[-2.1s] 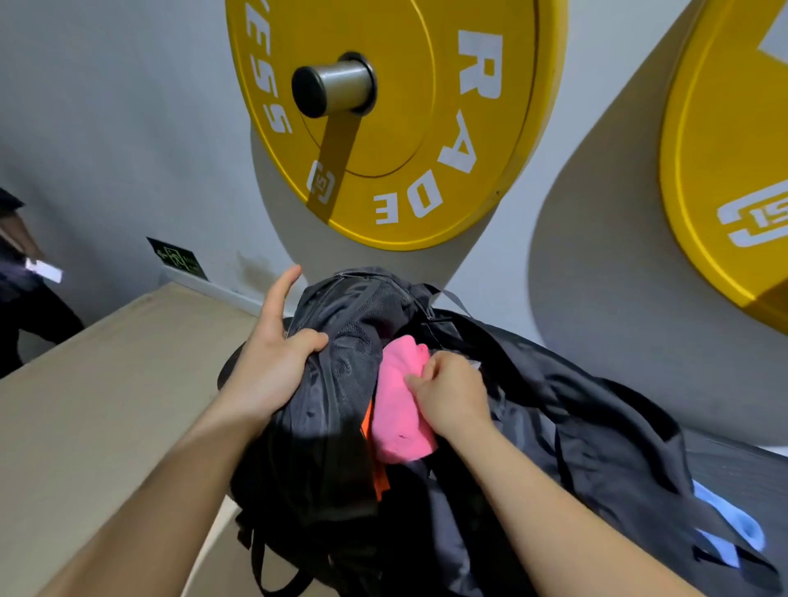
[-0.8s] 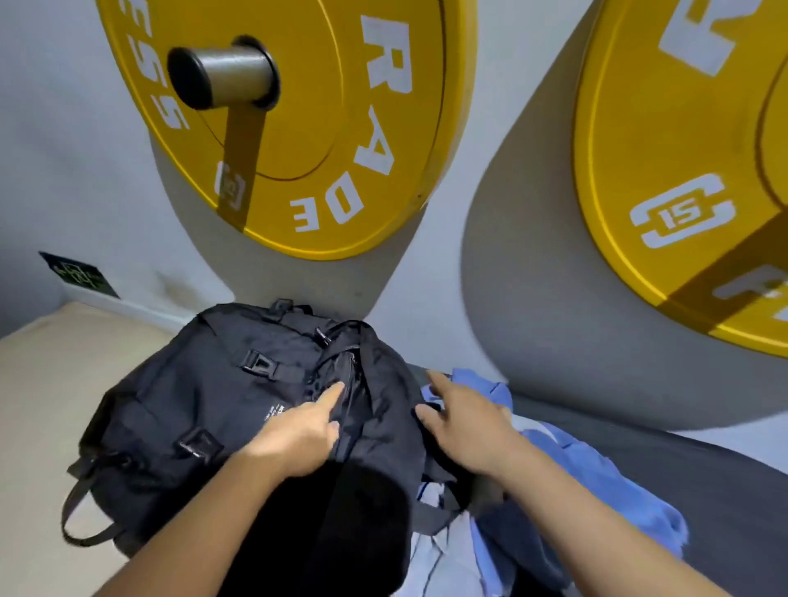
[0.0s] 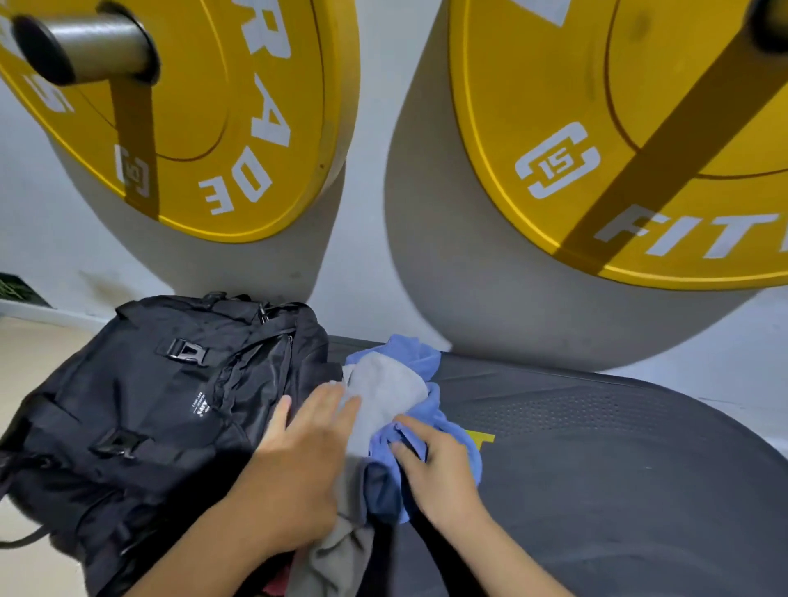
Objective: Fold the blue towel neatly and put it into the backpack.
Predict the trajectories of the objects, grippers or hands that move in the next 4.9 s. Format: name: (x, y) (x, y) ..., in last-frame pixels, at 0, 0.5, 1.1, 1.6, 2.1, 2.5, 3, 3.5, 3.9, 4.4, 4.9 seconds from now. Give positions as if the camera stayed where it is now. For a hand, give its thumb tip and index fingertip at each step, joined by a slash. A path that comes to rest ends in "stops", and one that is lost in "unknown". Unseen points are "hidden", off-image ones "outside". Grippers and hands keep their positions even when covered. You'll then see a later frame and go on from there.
blue towel: (419, 455) (523, 428) hidden hidden hidden hidden hidden hidden hidden (723, 520) (749, 505)
light grey towel: (357, 455) (341, 440) (366, 567) stops
left hand: (324, 476)/(358, 392) (324, 540)/(368, 448) unknown
right hand: (393, 442)/(388, 450) (538, 296)/(539, 343) unknown

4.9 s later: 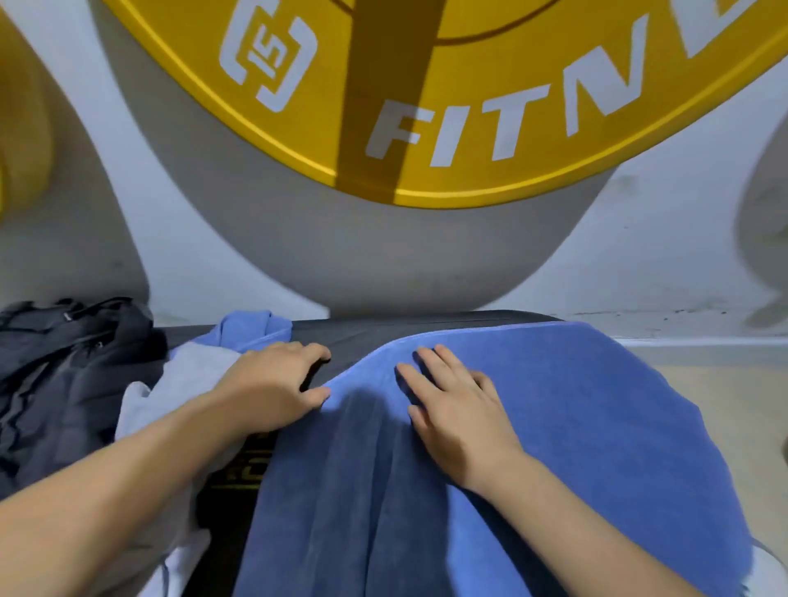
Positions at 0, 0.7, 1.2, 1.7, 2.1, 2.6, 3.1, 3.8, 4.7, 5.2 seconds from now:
blue towel: (492, 474) (442, 470) (430, 468) (419, 466) (424, 467) (422, 485) (408, 491) (417, 487) (372, 482) (369, 476)
light grey towel: (166, 455) (166, 455) (166, 455) (166, 455) (166, 455) (143, 501) (113, 487) (152, 395) stops
left hand: (328, 385)/(326, 363) (273, 415)/(287, 410) (270, 380)/(272, 377) (229, 378)/(244, 351) (200, 507)/(212, 463) (174, 515)/(170, 506) (116, 499)/(143, 419) (189, 417)/(205, 386) (185, 417)/(186, 371) (181, 375)/(214, 337)
right hand: (415, 398)/(401, 364) (296, 398)/(295, 401) (345, 332)/(332, 331) (258, 454)/(268, 417) (259, 564)/(253, 549) outside (186, 531)/(185, 556) outside (106, 511)/(158, 502) (125, 548)/(114, 568)

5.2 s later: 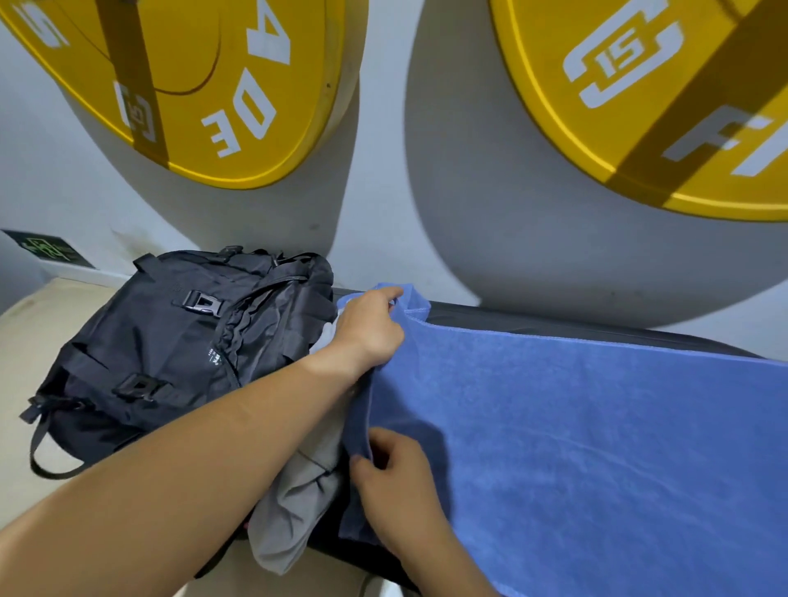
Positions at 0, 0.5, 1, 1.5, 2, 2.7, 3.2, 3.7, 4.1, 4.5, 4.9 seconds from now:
blue towel: (579, 462) (557, 465) (624, 484) (748, 534) (721, 520) (785, 523) (783, 529) (760, 547) outside hidden outside
left hand: (389, 330)/(416, 304) (342, 309)/(344, 295) (379, 305)/(383, 285) (578, 338)/(567, 263) (688, 380)/(710, 376) outside outside (770, 344)/outside outside unknown
right hand: (357, 460)/(355, 474) (303, 460)/(284, 451) (402, 495)/(403, 515) outside/(619, 557) outside outside outside outside outside unknown

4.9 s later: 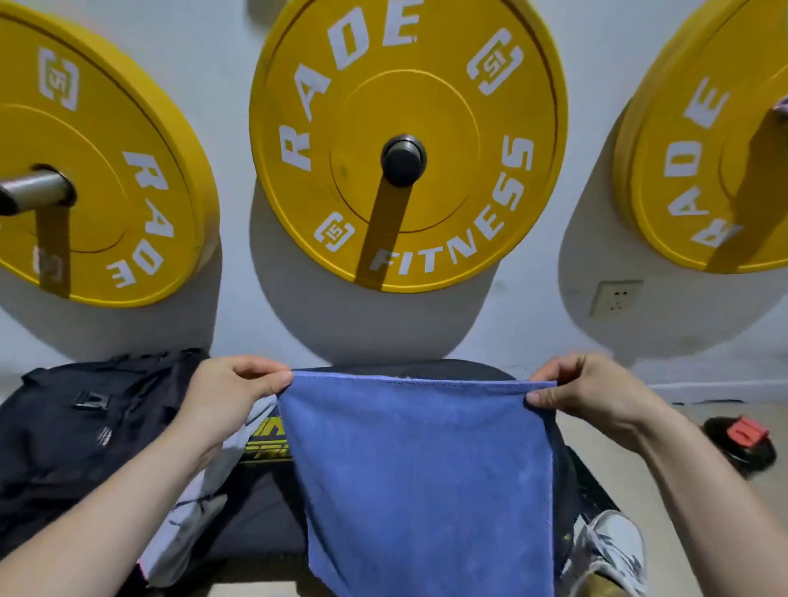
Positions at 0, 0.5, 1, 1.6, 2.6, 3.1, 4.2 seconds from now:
blue towel: (425, 486) (412, 471) (405, 452) (407, 454) (402, 437) (403, 430) (399, 436)
left hand: (292, 376)/(290, 370) (324, 390)/(323, 386) (335, 401)/(335, 392) (329, 398)/(329, 397) (336, 364)/(328, 358) (323, 467)/(318, 461) (311, 502)/(317, 488)
right hand: (531, 410)/(534, 402) (492, 401)/(490, 393) (467, 385)/(467, 380) (460, 388)/(465, 386) (459, 346)/(459, 346) (489, 464)/(495, 461) (501, 494)/(489, 487)

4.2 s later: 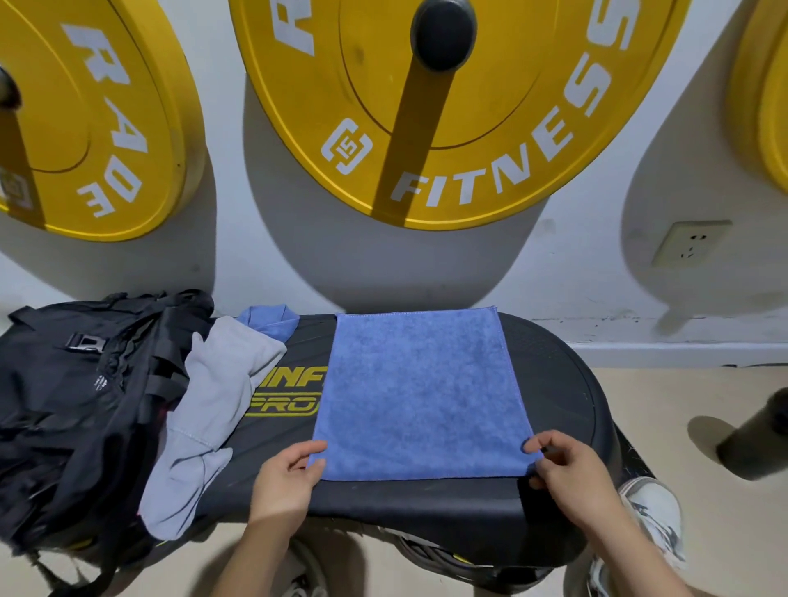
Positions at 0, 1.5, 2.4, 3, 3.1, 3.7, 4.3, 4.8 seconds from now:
blue towel: (421, 396) (428, 439) (415, 418) (412, 413) stops
left hand: (322, 462)/(328, 448) (290, 544)/(304, 534) (313, 379)/(323, 387) (314, 370)/(312, 379) (311, 368)/(308, 377) (394, 378)/(396, 367) (411, 412)/(408, 389) (342, 392)/(339, 377)
right hand: (537, 466)/(525, 458) (561, 511)/(553, 524) (523, 366)/(515, 374) (502, 358)/(502, 366) (501, 359)/(501, 363) (499, 365)/(498, 357) (412, 390)/(414, 368) (470, 377)/(477, 351)

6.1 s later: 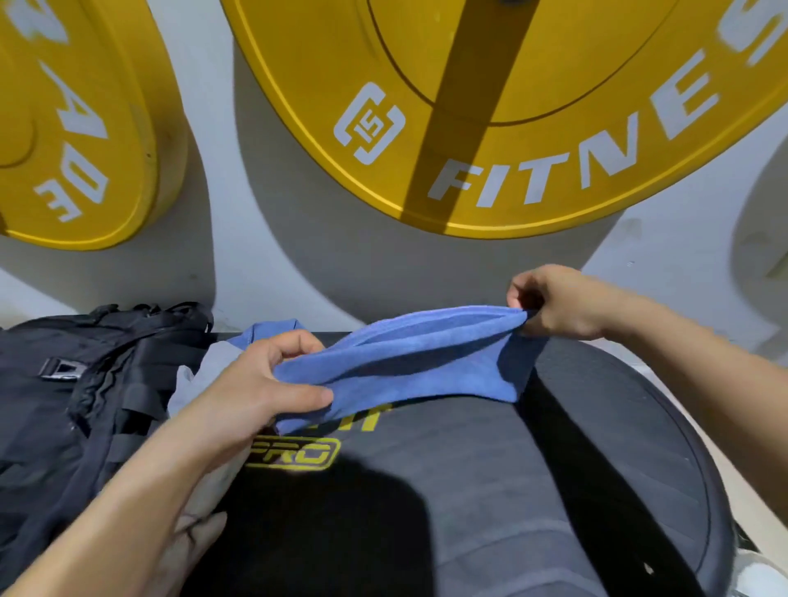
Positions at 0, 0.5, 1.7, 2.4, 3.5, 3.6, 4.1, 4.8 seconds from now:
blue towel: (416, 363) (444, 474) (445, 481) (442, 481) (461, 595) (460, 582) (445, 518) (446, 501)
left hand: (333, 403)/(321, 377) (534, 587)/outside outside/(415, 587) (392, 595)/(429, 565) outside outside (412, 473)/(388, 517) (402, 434)/(398, 468)
right hand: (521, 327)/(521, 317) (485, 383)/(477, 358) outside/(484, 571) outside/(449, 573) outside outside (499, 485)/(512, 522) (487, 427)/(497, 446)

